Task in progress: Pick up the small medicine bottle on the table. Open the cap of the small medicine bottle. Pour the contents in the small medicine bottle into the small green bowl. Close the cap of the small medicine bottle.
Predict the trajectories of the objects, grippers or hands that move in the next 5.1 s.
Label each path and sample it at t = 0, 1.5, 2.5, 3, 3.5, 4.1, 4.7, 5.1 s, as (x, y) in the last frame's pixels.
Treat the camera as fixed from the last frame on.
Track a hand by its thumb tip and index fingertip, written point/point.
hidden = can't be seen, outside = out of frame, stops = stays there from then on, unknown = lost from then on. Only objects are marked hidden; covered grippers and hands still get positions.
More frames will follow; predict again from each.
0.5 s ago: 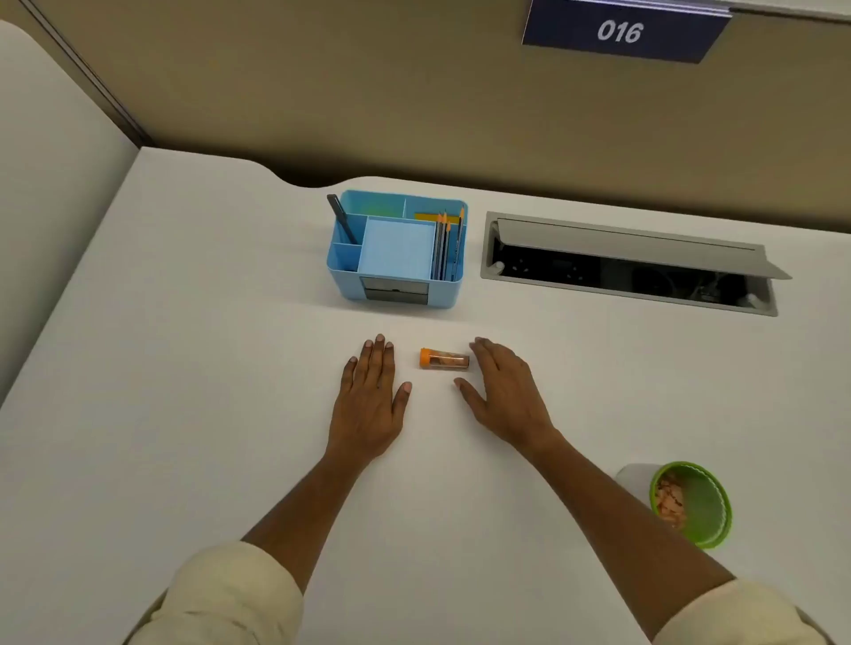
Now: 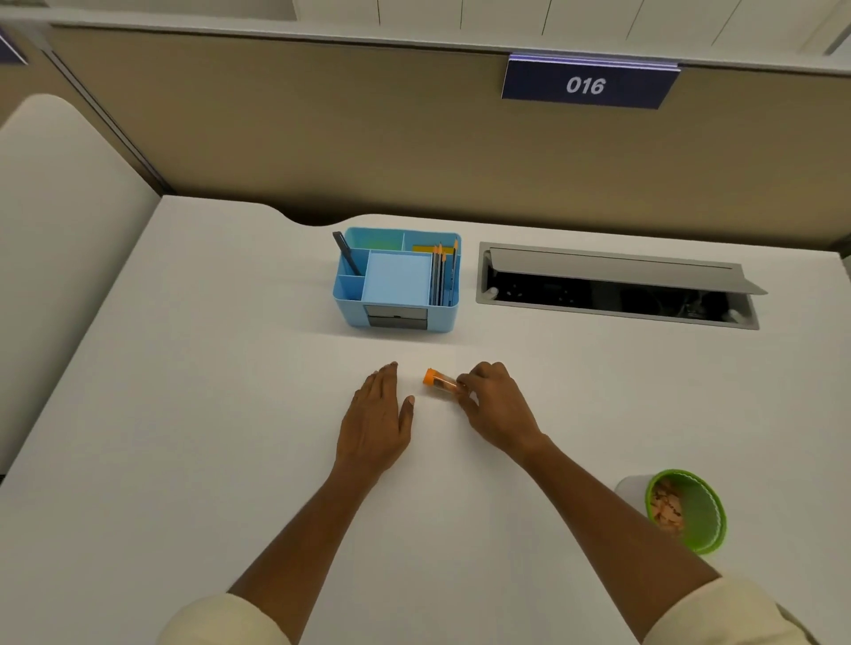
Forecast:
small clear medicine bottle: (448, 384) hidden (721, 517) (729, 518) (732, 516) (639, 519) (557, 521) (548, 527)
orange bottle cap: (429, 378) hidden (609, 490) (597, 477) (596, 474) (570, 488) (514, 503) (506, 503)
left hand: (407, 395)/(388, 361) (649, 528)/(653, 524) (604, 487)/(615, 481) (590, 475)/(599, 467) (589, 468)/(602, 465) (567, 500)/(566, 464) (510, 510)/(516, 486) (501, 509)/(510, 491)
right hand: (458, 391)/(458, 381) (631, 545)/(624, 518) (722, 526)/(721, 487) (719, 520)/(727, 498) (717, 522)/(729, 498) (627, 530)/(645, 498) (546, 532)/(547, 489) (531, 534)/(534, 491)

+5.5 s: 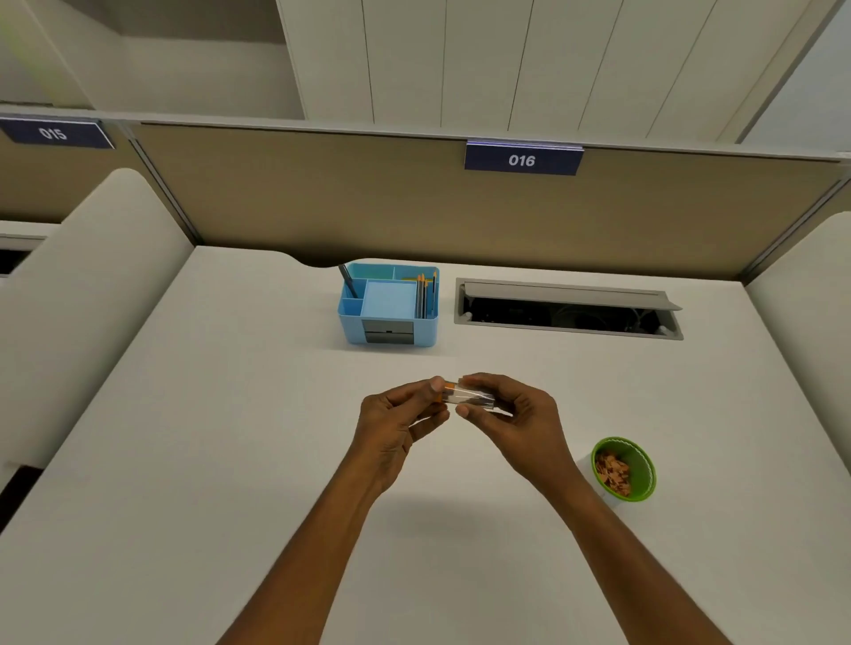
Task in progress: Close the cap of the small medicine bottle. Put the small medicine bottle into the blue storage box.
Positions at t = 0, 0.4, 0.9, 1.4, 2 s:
small clear medicine bottle: (472, 396) (437, 357) (412, 296) (395, 302) (394, 304)
orange bottle cap: (447, 390) (412, 352) (390, 293) (375, 300) (374, 303)
left hand: (438, 384)/(445, 382) (404, 345)/(411, 344) (379, 356)/(359, 337) (390, 384)/(369, 365) (389, 384)/(369, 366)
right hand: (463, 408)/(467, 377) (446, 370)/(446, 348) (423, 303)/(427, 287) (402, 306)/(406, 294) (400, 310)/(406, 296)

